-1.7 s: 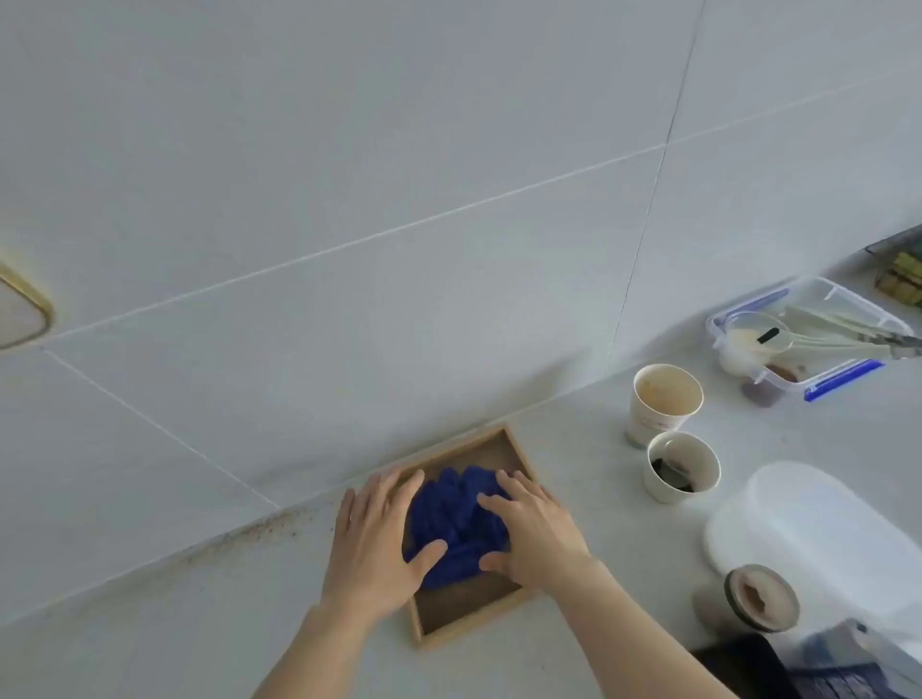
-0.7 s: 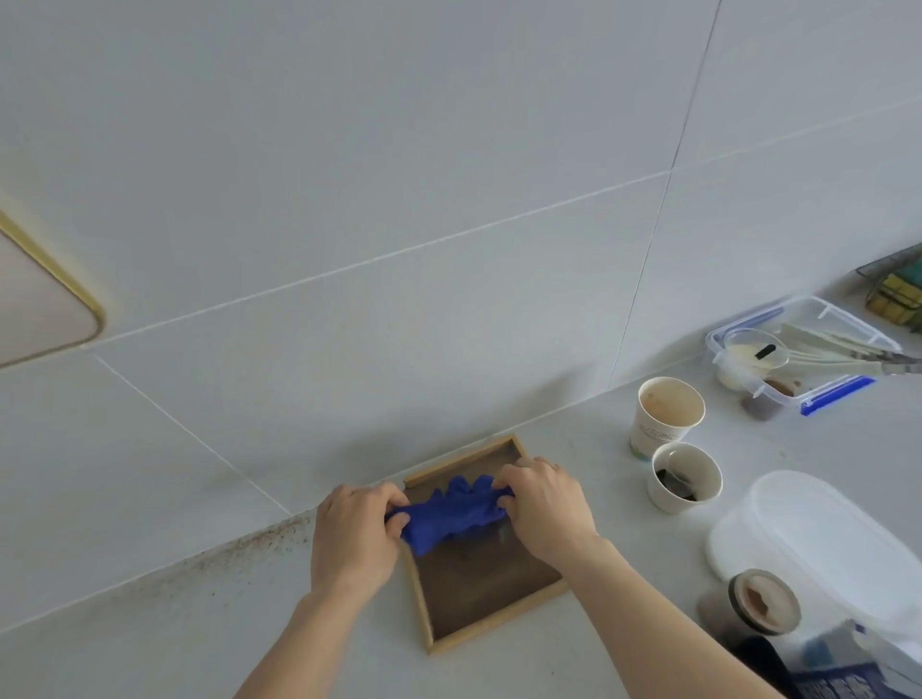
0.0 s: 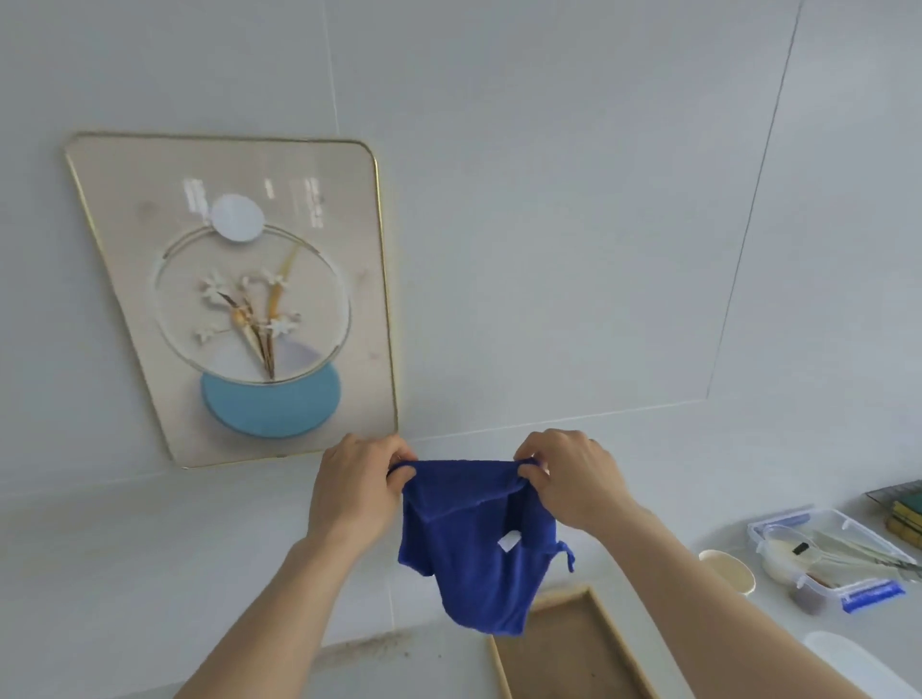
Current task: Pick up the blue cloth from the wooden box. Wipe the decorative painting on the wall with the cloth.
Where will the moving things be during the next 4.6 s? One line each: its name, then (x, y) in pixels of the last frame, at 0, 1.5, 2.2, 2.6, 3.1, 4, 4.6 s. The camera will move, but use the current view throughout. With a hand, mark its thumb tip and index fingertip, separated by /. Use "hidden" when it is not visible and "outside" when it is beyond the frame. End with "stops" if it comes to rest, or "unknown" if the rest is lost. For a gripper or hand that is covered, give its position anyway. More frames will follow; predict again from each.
blue cloth: (478, 536) (323, 440) (376, 378) (368, 256) (351, 242) (377, 345) (375, 398)
left hand: (405, 460)/(411, 459) (288, 366)/(281, 345) (314, 406)/(286, 327) (312, 321)/(291, 267) (310, 314)/(285, 261) stops
right hand: (530, 457)/(517, 457) (380, 406)/(326, 471) (377, 362)/(390, 322) (387, 279)/(369, 221) (334, 267)/(332, 225) (393, 370)/(351, 343) (398, 381)/(368, 352)

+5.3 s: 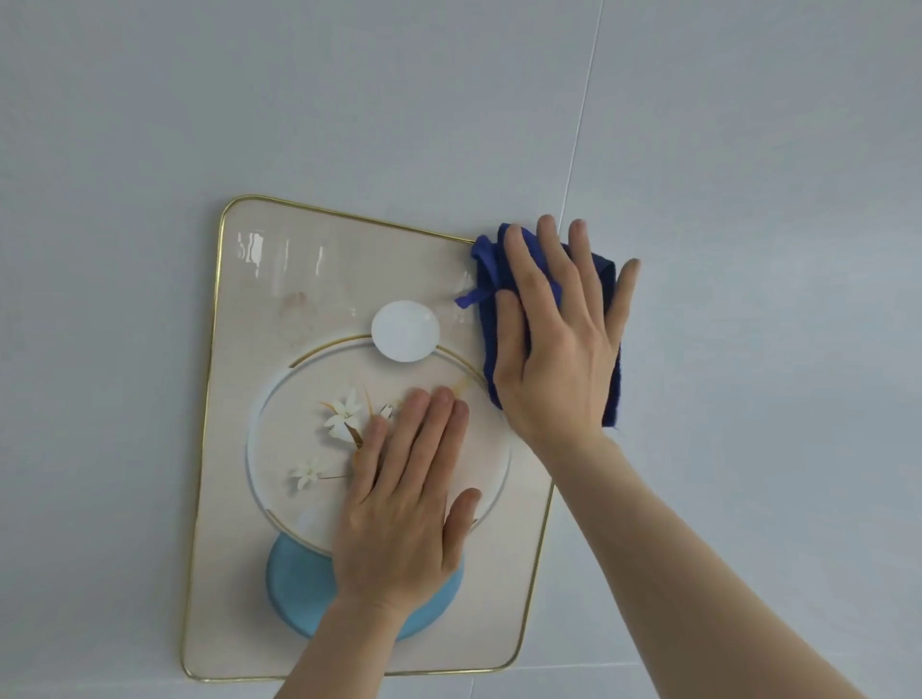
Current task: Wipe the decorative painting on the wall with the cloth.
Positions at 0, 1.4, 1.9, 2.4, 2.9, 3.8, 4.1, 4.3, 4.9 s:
blue cloth: (545, 310) (565, 319) (567, 366) (451, 301) (276, 237) (281, 310) (287, 319) (295, 324) (385, 444)
left hand: (463, 476)/(448, 399) (462, 474)/(445, 400) (473, 483)/(453, 401) (224, 332)/(199, 240) (271, 380)/(216, 272) (263, 374)/(209, 276) (274, 384)/(218, 274) (276, 386)/(222, 276) (261, 382)/(217, 276)
right hand: (524, 283)/(522, 239) (556, 330)/(547, 280) (603, 405)/(563, 345) (466, 291)/(460, 218) (258, 258)/(267, 201) (279, 351)/(255, 295) (285, 360)/(264, 305) (290, 362)/(268, 311) (394, 472)/(349, 441)

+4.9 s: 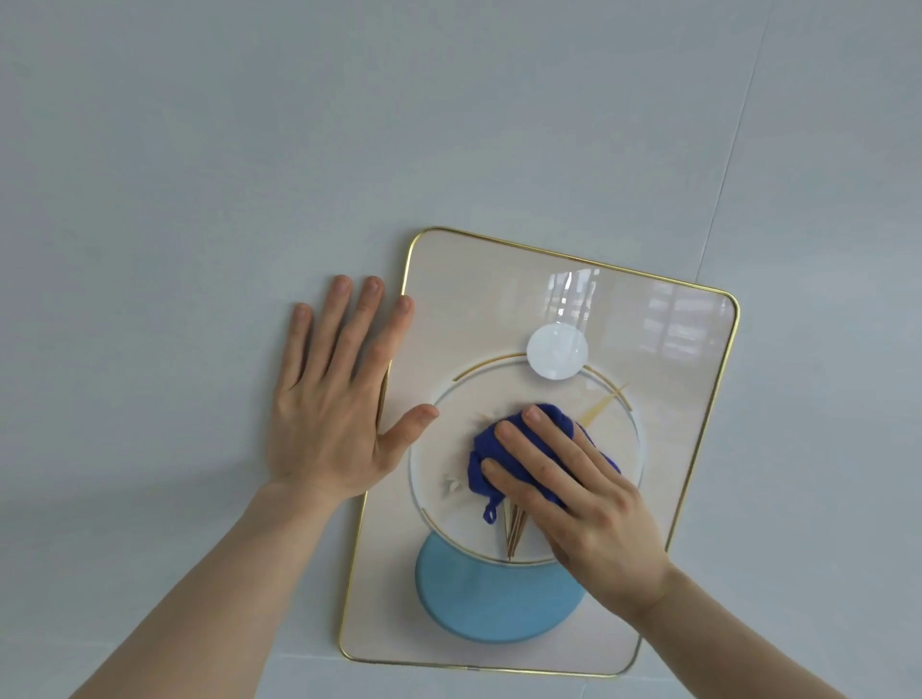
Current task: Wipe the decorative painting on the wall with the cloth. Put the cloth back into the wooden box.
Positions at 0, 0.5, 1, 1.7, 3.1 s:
blue cloth: (527, 455) (580, 529) outside outside outside
left hand: (428, 394)/(394, 296) (421, 386)/(397, 300) outside/(621, 601) outside outside
right hand: (532, 482)/(497, 451) (597, 562)/(548, 552) (666, 695)/(657, 628) outside outside

